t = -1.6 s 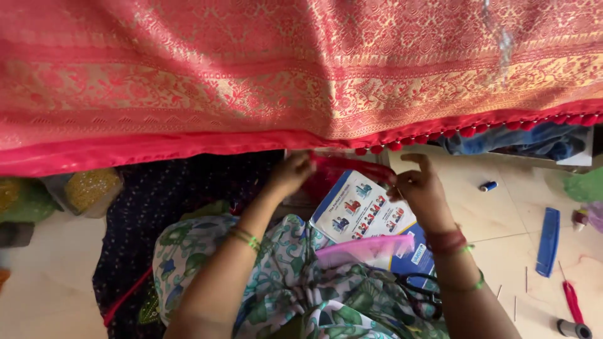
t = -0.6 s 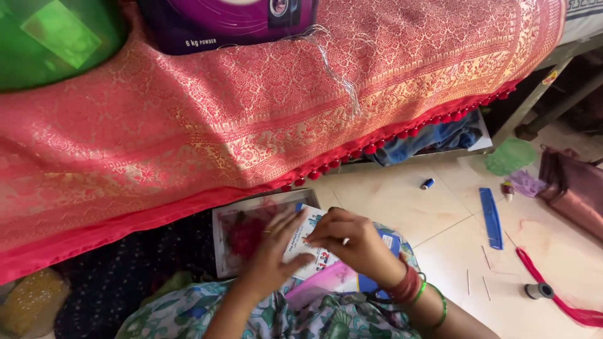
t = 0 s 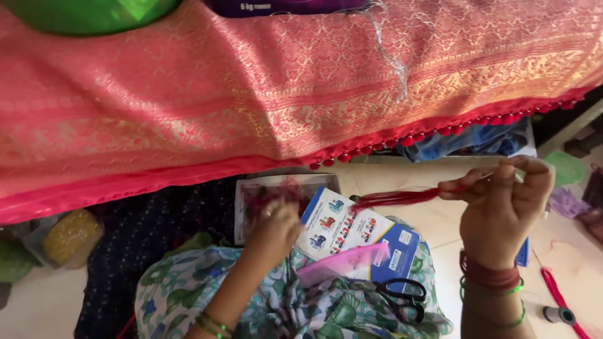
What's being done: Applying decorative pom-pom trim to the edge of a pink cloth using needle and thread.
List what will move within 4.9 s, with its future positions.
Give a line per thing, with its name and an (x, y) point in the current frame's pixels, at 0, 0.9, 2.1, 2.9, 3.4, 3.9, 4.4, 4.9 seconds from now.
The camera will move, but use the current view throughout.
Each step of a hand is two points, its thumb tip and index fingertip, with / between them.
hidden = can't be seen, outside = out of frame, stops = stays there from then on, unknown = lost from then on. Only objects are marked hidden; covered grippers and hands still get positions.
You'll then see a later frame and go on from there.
pink and gold sari with pom-pom trim: (273, 99) (273, 104) (290, 114) (287, 116) (275, 110) (278, 106) (274, 104) (283, 113)
red thread bundle with needle: (400, 198) (355, 232) (429, 228) (404, 246) stops
black-handled scissors: (396, 297) (396, 297) hidden (425, 269) (452, 237) (422, 195) (418, 196) (407, 253)
left hand: (308, 231)/(303, 224) (296, 175)/(310, 177) (315, 155)/(317, 150) (322, 148)/(320, 143) (327, 179)/(330, 175) (328, 179)/(329, 170) (326, 177)/(328, 177) (327, 174)/(324, 168)
right hand: (496, 169)/(495, 166) (341, 195)/(342, 195) (368, 238)/(362, 229) (456, 293)/(435, 274) (490, 272)/(488, 248) (459, 231)/(459, 203) (457, 235)/(458, 206) (428, 282)/(424, 257)

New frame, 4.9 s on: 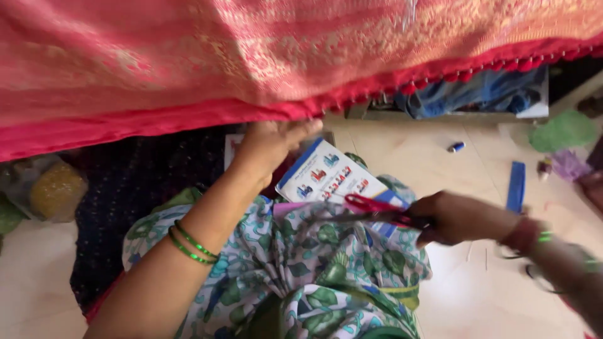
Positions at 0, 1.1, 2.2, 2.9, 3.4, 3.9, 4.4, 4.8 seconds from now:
pink and gold sari with pom-pom trim: (273, 57) (280, 49) (280, 49) (280, 49) (268, 46) (261, 59) (257, 56) (262, 53)
red thread bundle with needle: (375, 205) (424, 203) (378, 103) (397, 118) (319, 150) (317, 176) (266, 181) (301, 146)
black-handled scissors: (396, 218) (379, 269) stops
blue and white printed booklet: (337, 184) (350, 192) (346, 183) (320, 190) stops
left hand: (317, 130)/(316, 124) (304, 186)/(295, 172) (304, 207)/(298, 178) (287, 191)/(283, 185) (299, 144)/(310, 145) (304, 164)/(307, 153) (296, 154)/(307, 162) (305, 158)/(314, 159)
right hand: (415, 248)/(414, 223) (397, 174)/(393, 159) (412, 144)/(405, 135) (505, 107)/(502, 104) (339, 155)/(335, 148) (332, 165)/(325, 164) (310, 164)/(316, 147) (344, 144)/(346, 135)

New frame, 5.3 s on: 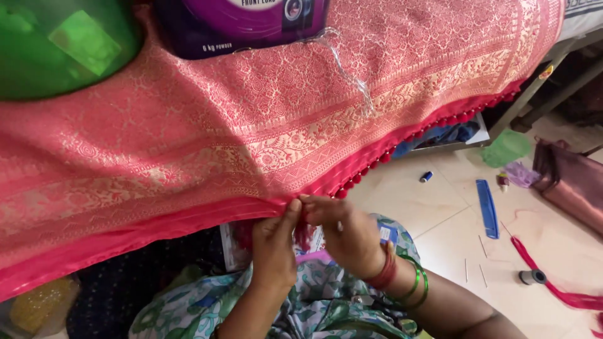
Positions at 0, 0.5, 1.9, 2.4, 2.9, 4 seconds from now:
pink and gold sari with pom-pom trim: (259, 132) (267, 136) (248, 135) (248, 130) (249, 112) (276, 148)
red thread bundle with needle: (303, 229) (311, 220) (304, 235) (310, 205) (329, 199) (324, 229)
left hand: (292, 204)/(307, 212) (305, 202)/(319, 207) (303, 214)/(311, 209) (307, 206)/(313, 206) outside (332, 191)/(329, 181)
right hand: (316, 213)/(314, 211) (337, 177)/(339, 178) (338, 270)/(321, 277) (319, 185)/(317, 187) (331, 182)/(333, 190) (339, 200)/(335, 203)

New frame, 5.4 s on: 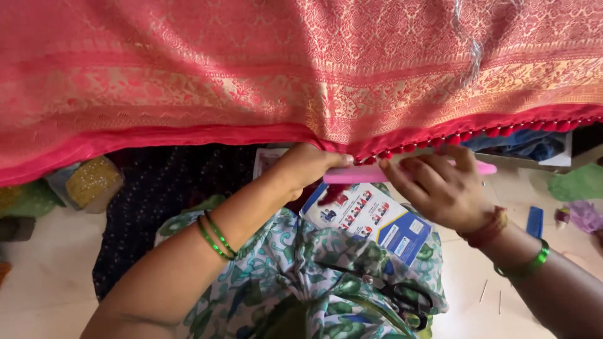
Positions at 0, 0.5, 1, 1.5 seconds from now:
red thread bundle with needle: (332, 194) (339, 190) (345, 176) (341, 181)
pink comb: (405, 172) (406, 209) (354, 235) (354, 235)
left hand: (349, 161)/(352, 167) (348, 168)/(350, 172) (346, 180)/(352, 186) (342, 169)/(343, 176)
right hand: (394, 187)/(380, 182) (389, 210)/(378, 204) (364, 193)/(360, 176) (347, 175)/(343, 183)

